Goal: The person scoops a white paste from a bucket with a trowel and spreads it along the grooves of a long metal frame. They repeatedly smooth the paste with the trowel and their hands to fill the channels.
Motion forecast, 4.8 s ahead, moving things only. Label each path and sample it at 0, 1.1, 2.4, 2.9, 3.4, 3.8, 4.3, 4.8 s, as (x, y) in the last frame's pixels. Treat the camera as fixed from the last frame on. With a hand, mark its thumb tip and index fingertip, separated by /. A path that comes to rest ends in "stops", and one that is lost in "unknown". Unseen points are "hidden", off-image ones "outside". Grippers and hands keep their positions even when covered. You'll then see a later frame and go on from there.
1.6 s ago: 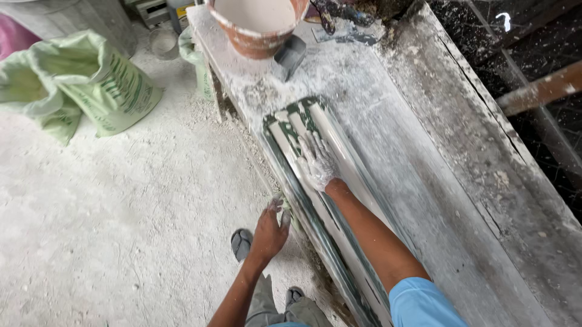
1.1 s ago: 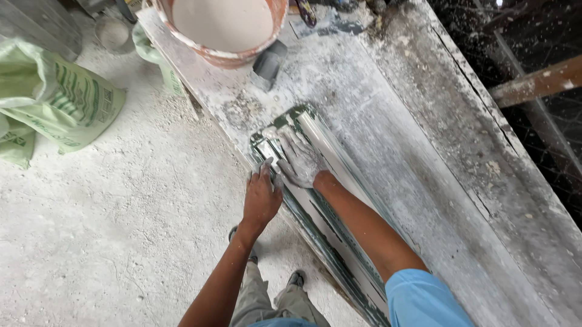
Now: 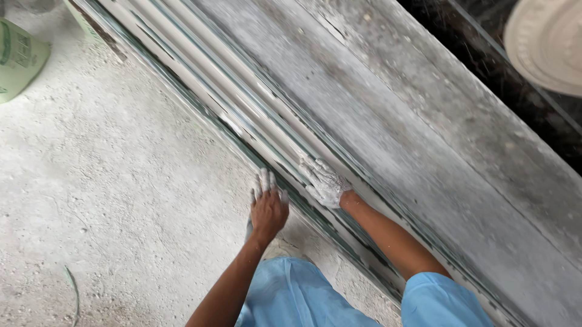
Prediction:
left hand: (285, 195)/(271, 176) outside/(408, 319) outside outside outside/(279, 318) (249, 260)/(229, 243) (163, 110)/(147, 94) (122, 67)/(112, 49)
right hand: (308, 187)/(302, 164) outside/(436, 307) outside outside (346, 285)/(350, 257) (291, 221)/(293, 191) (194, 116)/(181, 89) (157, 91)/(151, 62)

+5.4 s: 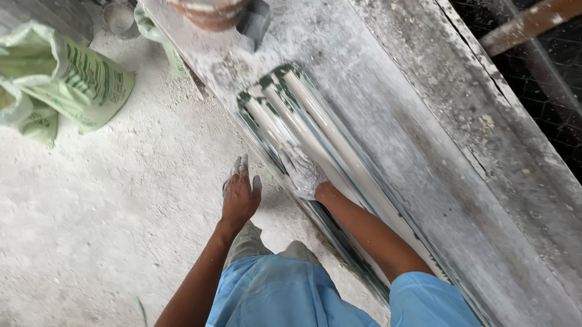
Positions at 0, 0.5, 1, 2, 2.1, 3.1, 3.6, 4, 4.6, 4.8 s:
left hand: (257, 178)/(243, 155) (358, 307)/(346, 289) outside outside outside outside outside outside outside outside
right hand: (285, 177)/(282, 147) (361, 275)/(357, 250) outside/(435, 316) outside outside outside outside outside outside outside

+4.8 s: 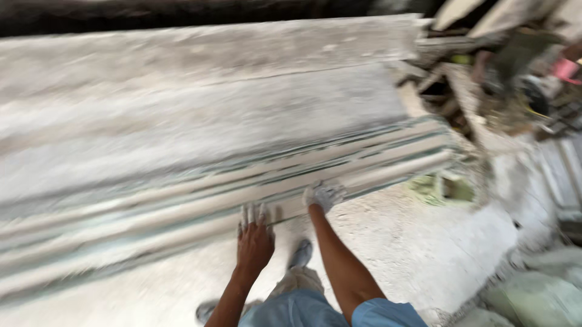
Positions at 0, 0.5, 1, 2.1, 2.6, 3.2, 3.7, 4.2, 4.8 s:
left hand: (271, 229)/(261, 205) (129, 289)/(95, 281) outside outside outside outside outside outside outside
right hand: (320, 178)/(341, 182) (179, 209)/(199, 199) (14, 193)/(14, 200) outside outside outside outside outside outside

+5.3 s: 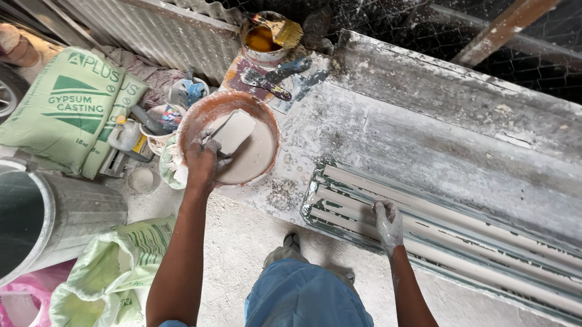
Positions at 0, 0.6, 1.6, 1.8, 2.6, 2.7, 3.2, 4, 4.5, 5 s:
grey plastic scoop: (232, 133) (274, 129) (319, 157) (318, 157) (343, 162) (351, 165) (381, 177) (466, 207) (527, 237) outside
left hand: (216, 143)/(217, 136) (253, 137)/(255, 126) (304, 157)/(304, 152) (303, 158)/(302, 151) (330, 161)/(329, 151) (340, 161)/(342, 151) (371, 171)/(370, 163) (457, 202)/(454, 196) (514, 230)/(520, 219) outside
right hand: (379, 204)/(375, 203) (391, 216)/(388, 215) (409, 231)/(405, 229) (409, 230)/(405, 226) (414, 237)/(410, 233) (416, 241)/(411, 238) (422, 258)/(417, 255) (511, 312)/(503, 307) (562, 311)/(553, 306) outside

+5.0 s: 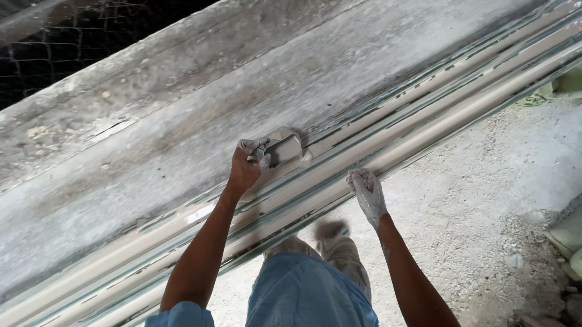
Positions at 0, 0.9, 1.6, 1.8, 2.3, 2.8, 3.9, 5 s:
grey plastic scoop: (283, 148) (407, 85) (485, 39) (497, 26) (526, 3) (503, 21) (384, 135) (110, 276)
left hand: (269, 157)/(265, 143) (397, 94)/(389, 88) (478, 49)/(466, 40) (490, 37)/(479, 27) (523, 15)/(510, 6) (505, 33)/(485, 30) (389, 144)/(372, 146) (104, 299)/(111, 289)
right hand: (354, 175)/(350, 174) (478, 107)/(471, 108) (541, 57)/(536, 59) (550, 39)/(544, 42) (536, 19)/(529, 21) (515, 17)/(510, 18) (404, 90)/(401, 94) (219, 184)/(218, 187)

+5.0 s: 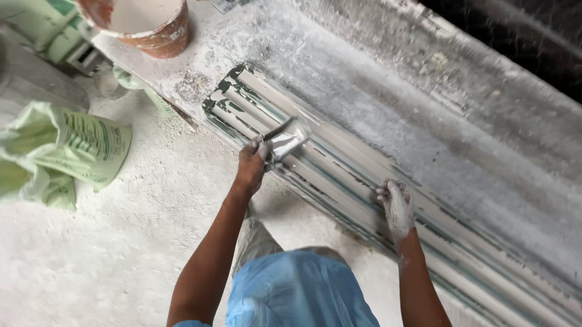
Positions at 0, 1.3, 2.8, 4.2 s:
grey plastic scoop: (287, 138) (175, 26) (212, 41) (221, 78)
left hand: (269, 143)/(274, 143) (170, 34)/(167, 19) (189, 34)/(202, 37) (207, 79)/(210, 69)
right hand: (391, 188)/(388, 189) (326, 164)/(323, 162) (304, 155)/(303, 154) (308, 170)/(307, 167)

